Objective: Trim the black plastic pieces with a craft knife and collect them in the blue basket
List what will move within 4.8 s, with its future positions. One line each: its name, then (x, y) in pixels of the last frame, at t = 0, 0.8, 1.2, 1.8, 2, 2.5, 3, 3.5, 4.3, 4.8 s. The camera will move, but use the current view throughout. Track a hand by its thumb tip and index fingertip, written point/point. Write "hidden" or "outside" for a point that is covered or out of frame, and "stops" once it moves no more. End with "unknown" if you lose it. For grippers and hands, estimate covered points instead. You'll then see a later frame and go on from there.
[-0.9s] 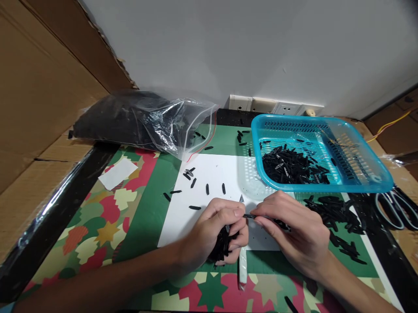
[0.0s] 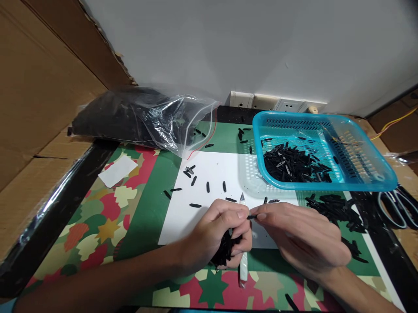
handful of black plastic pieces: (223, 249) (225, 259) (225, 255) (224, 252) (224, 251) (226, 254) (226, 252) stops
small black plastic piece: (251, 217) (255, 224) (254, 222) (256, 219) (253, 220) (255, 223) (254, 222) (254, 223) (255, 220) (256, 224)
left hand: (250, 215)/(232, 237) (256, 220)/(235, 244) (253, 217)/(234, 240) (251, 215)/(233, 238) (252, 215)/(233, 239) (256, 218)/(235, 242) (257, 218)/(235, 240) (262, 225)/(237, 251) (260, 225)/(232, 246) (258, 223)/(232, 247)
right hand: (266, 224)/(259, 223) (267, 227)/(258, 234) (266, 225)/(260, 232) (264, 225)/(261, 231) (266, 224)/(259, 229) (266, 226)/(257, 227) (263, 224)/(258, 230) (263, 223)/(257, 229) (264, 223)/(263, 224) (258, 228)/(255, 226)

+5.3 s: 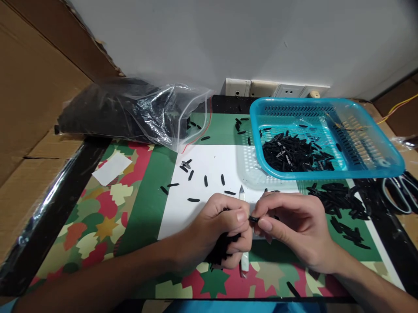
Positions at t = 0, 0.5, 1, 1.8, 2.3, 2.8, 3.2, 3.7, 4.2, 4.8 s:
handful of black plastic pieces: (221, 243) (223, 240) (226, 243) (225, 242) (225, 241) (223, 237) (222, 235) (221, 233) stops
small black plastic piece: (253, 220) (252, 219) (253, 223) (254, 222) (254, 221) (253, 215) (253, 207) (250, 203) stops
left hand: (254, 213)/(229, 232) (253, 208)/(233, 230) (262, 214)/(235, 238) (255, 211)/(239, 237) (258, 209)/(243, 238) (253, 203)/(233, 229) (248, 200)/(229, 224) (248, 200)/(230, 223) (245, 198)/(229, 223) (245, 196)/(227, 222)
right hand: (256, 222)/(255, 224) (254, 219)/(251, 222) (252, 244)/(253, 230) (254, 233)/(253, 226) (255, 221)/(251, 227) (256, 216)/(250, 219) (251, 227)/(249, 217) (253, 210)/(251, 211) (252, 209)/(250, 213) (253, 207)/(247, 214)

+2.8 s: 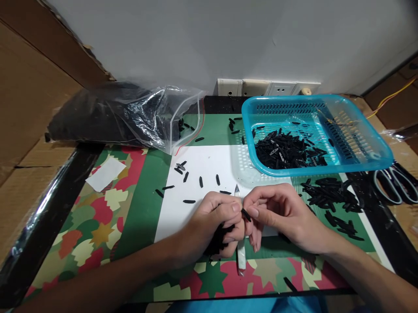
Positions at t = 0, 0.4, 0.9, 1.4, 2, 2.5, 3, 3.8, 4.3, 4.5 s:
handful of black plastic pieces: (217, 238) (217, 236) (215, 234) (216, 233) (216, 232) (216, 230) (223, 236) (212, 229) stops
small black plastic piece: (246, 215) (246, 207) (243, 202) (243, 202) (242, 203) hidden hidden hidden hidden hidden
small black plastic piece: hidden hidden hidden hidden hidden hidden (235, 214) (244, 204) (244, 201) (243, 201)
left hand: (246, 202)/(227, 229) (242, 200)/(224, 225) (241, 200)/(224, 224) (239, 198)/(223, 224) (238, 196)/(222, 223) (237, 191)/(225, 223) (241, 186)/(235, 227) (239, 200)/(227, 223) stops
right hand: (248, 215)/(244, 218) (244, 227)/(242, 217) (246, 209)/(245, 211) (245, 209)/(244, 212) (247, 207)/(241, 214) (302, 180)/(294, 172) (246, 220)/(235, 217) (252, 203)/(249, 207) stops

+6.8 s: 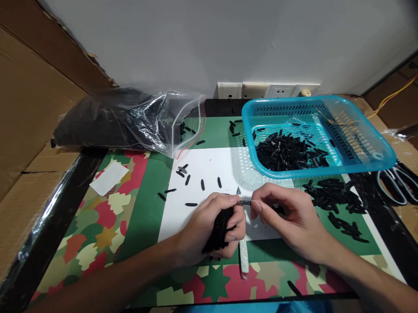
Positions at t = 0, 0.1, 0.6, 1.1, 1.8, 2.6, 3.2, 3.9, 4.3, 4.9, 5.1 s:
small black plastic piece: hidden hidden hidden hidden (241, 213) (242, 207) (244, 205) (245, 208) stops
left hand: (240, 196)/(230, 227) (240, 195)/(230, 227) (240, 196)/(231, 226) (243, 199)/(234, 224) (243, 198)/(234, 219) (241, 199)/(228, 218) (241, 197)/(230, 217) stops
right hand: (252, 204)/(254, 217) (253, 204)/(254, 216) (259, 209)/(258, 218) (259, 222)/(247, 215) (255, 218)/(242, 221) (255, 216)/(249, 214) (253, 200)/(247, 210) (245, 209)/(252, 226) (242, 212)/(252, 224) (238, 221)/(249, 229) (240, 218)/(248, 226)

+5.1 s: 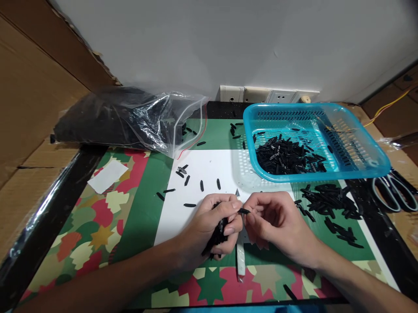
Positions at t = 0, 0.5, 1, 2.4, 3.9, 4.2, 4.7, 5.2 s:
handful of black plastic pieces: (217, 236) (217, 235) (217, 233) (211, 223) (213, 230) (214, 227) (212, 229) (210, 228)
small black plastic piece: (244, 211) (245, 209) (245, 207) (238, 198) (256, 189) (285, 148) hidden hidden
small black plastic piece: hidden hidden hidden hidden hidden hidden (267, 151) (263, 174)
left hand: (243, 200)/(230, 220) (243, 200)/(229, 222) (242, 198)/(229, 222) (229, 190)/(222, 216) (237, 194)/(228, 221) (237, 196)/(225, 219) (235, 196)/(226, 224) (234, 191)/(226, 220)
right hand: (239, 220)/(247, 229) (240, 220)/(247, 226) (246, 210)/(248, 224) (247, 209)/(247, 206) (276, 197)/(261, 191) (285, 147)/(284, 150) (269, 151)/(267, 152) (267, 175)/(269, 176)

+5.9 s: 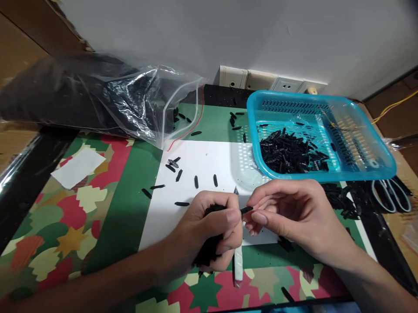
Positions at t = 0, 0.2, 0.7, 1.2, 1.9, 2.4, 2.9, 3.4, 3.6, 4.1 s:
handful of black plastic pieces: (209, 243) (208, 244) (209, 244) (209, 246) (213, 250) (212, 251) (215, 247) stops
small black plastic piece: (246, 210) (247, 212) (246, 213) (248, 216) (250, 220) (250, 221) (249, 224) (249, 223) stops
left hand: (248, 211)/(225, 235) (246, 210)/(224, 237) (245, 209)/(226, 236) (245, 212)/(225, 236) (249, 218)/(229, 244) (245, 215)/(228, 240) (251, 221)/(234, 245) (247, 220)/(228, 241) (245, 219)/(227, 240) (246, 214)/(227, 239)
right hand: (249, 221)/(249, 211) (248, 219)/(249, 216) (252, 220)/(249, 217) (251, 232)/(251, 219) (257, 228)/(254, 229) (259, 232)/(255, 228) (254, 259)/(259, 233) (257, 251)/(257, 234) (258, 239)/(257, 232) (254, 235)/(255, 226)

